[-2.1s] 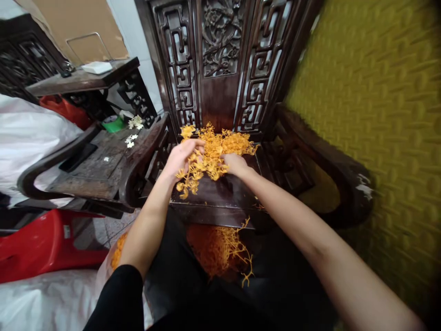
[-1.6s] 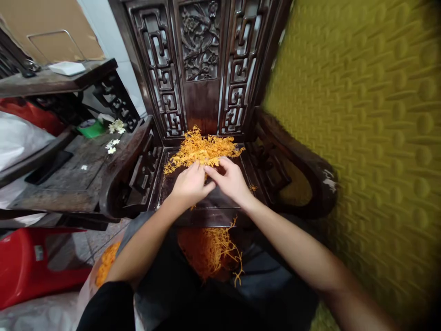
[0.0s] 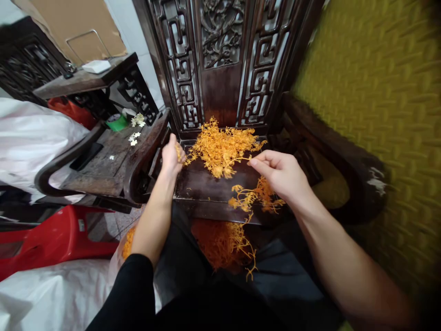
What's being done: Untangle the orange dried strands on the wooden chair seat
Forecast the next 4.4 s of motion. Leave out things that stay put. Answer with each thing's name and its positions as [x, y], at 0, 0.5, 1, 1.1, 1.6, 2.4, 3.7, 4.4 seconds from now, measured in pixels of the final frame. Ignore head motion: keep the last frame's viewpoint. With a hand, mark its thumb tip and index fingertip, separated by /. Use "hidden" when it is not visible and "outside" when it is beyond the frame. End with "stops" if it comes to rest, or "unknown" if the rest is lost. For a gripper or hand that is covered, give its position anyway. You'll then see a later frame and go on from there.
orange branching sprig: [256, 193] [258, 188] [245, 190] [246, 188] [249, 187] [265, 179] [220, 206] [217, 180]
left hand: [178, 129]/[179, 147] [205, 136]/[209, 144] [200, 134]/[199, 147] [180, 132]/[185, 142] [230, 153]/[229, 163] [207, 154]/[210, 151] [222, 173]/[216, 181] [216, 157]/[212, 172]
right hand: [246, 163]/[253, 172] [250, 155]/[251, 164] [240, 164]/[244, 172] [247, 160]/[251, 168] [251, 155]/[253, 163] [284, 137]/[284, 144] [223, 178]/[222, 176] [233, 165]/[235, 162]

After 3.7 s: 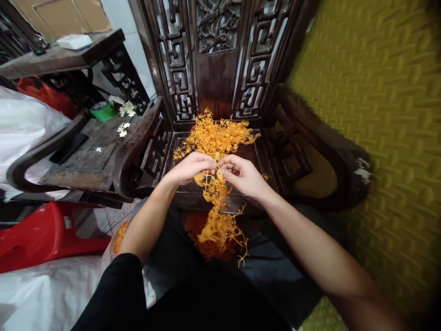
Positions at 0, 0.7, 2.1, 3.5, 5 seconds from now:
orange branching sprig: [216, 198] [213, 172] [245, 174] [241, 178] [246, 205]
left hand: [219, 165]/[212, 173] [212, 148]/[207, 164] [223, 169]/[216, 180] unknown
right hand: [219, 170]/[218, 168] [229, 156]/[231, 153] [258, 135]/[260, 145] [244, 143]/[247, 150] [229, 165]/[231, 172]

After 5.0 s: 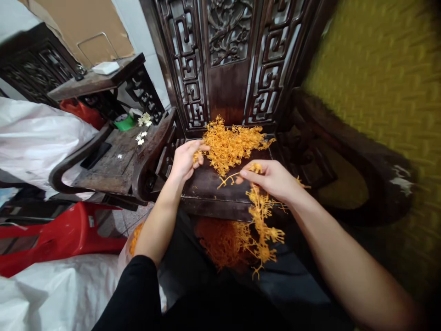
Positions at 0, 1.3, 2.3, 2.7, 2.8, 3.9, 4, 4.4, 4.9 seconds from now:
orange branching sprig: [260, 213] [244, 213] [248, 221] [246, 221] [253, 237] [235, 261] [231, 258] [243, 180] [303, 127]
left hand: [197, 137]/[199, 142] [239, 162]/[239, 169] [235, 157]/[233, 168] [236, 157]/[231, 168] [217, 142]/[214, 155] unknown
right hand: [241, 172]/[244, 180] [231, 176]/[235, 183] [234, 172]/[240, 183] [236, 177]/[239, 186] [230, 186]/[232, 192] [203, 226]/[206, 236] [205, 225]/[206, 232] [262, 154]/[261, 143] [337, 127]/[365, 102]

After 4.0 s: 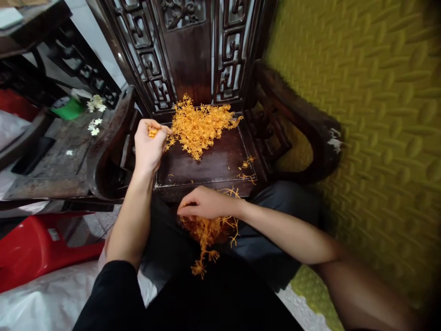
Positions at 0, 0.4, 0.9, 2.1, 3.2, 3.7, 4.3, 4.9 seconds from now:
orange branching sprig: [207, 237] [211, 160] [259, 99] [269, 114] [223, 143] [209, 130] [228, 139] [213, 158]
left hand: [166, 124]/[163, 126] [178, 134]/[182, 146] [230, 175]/[229, 175] [247, 156]/[247, 155] [131, 214]/[135, 213] [217, 134]/[215, 131] [194, 132]/[203, 137] [218, 153]/[214, 143]
right hand: [179, 213]/[182, 218] [225, 131]/[225, 121] [287, 95]/[308, 68] [293, 96]/[308, 73] [238, 129]/[242, 113] [238, 127]/[240, 121] [244, 117]/[236, 123] [212, 142]/[212, 146]

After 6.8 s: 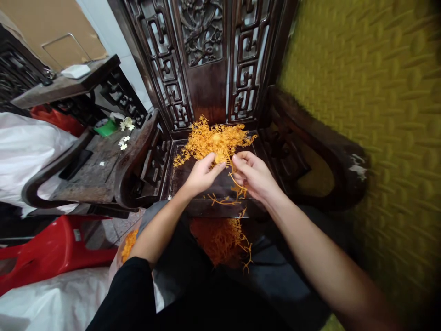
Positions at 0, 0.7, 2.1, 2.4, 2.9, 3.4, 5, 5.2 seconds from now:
orange branching sprig: [229, 173] [260, 164] [225, 191] [222, 191] [230, 181] [229, 196] [242, 152] [227, 160]
left hand: [224, 162]/[220, 166] [200, 161]/[199, 157] [222, 170]/[211, 178] [224, 172]/[209, 181] [203, 148]/[207, 147] [167, 134]/[175, 148] [204, 156]/[203, 149] [225, 170]/[218, 159]
right hand: [230, 158]/[237, 162] [254, 148]/[255, 156] [219, 173]/[223, 175] [220, 169]/[227, 176] [235, 161]/[240, 168] [228, 167]/[239, 177] [227, 163]/[229, 164] [218, 171]/[221, 173]

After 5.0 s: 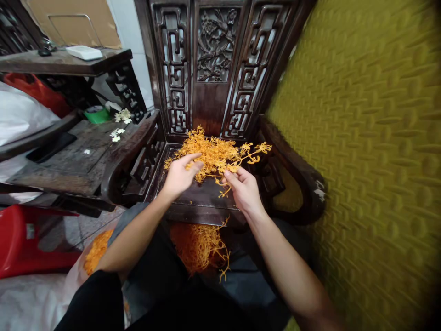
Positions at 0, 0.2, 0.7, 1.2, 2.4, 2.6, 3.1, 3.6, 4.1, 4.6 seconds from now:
orange branching sprig: [238, 164] [224, 169] [219, 181] [222, 172] [223, 180] [223, 182] [221, 181] [223, 176] [219, 181] [217, 194]
left hand: [204, 161]/[203, 155] [220, 177]/[215, 166] [164, 137]/[172, 148] [206, 157]/[208, 164] [222, 175]/[215, 176] [225, 180]/[218, 180] [212, 168]/[209, 163] [212, 175]/[218, 166] [206, 155]/[200, 169] [195, 144]/[195, 153]
right hand: [224, 171]/[225, 172] [215, 177]/[216, 179] [220, 177]/[224, 182] [218, 180]/[219, 182] [229, 172]/[230, 173] [221, 173]/[221, 176] [222, 174]/[221, 173] [231, 168]/[231, 167] [227, 167]/[226, 175] [222, 175]/[229, 186]

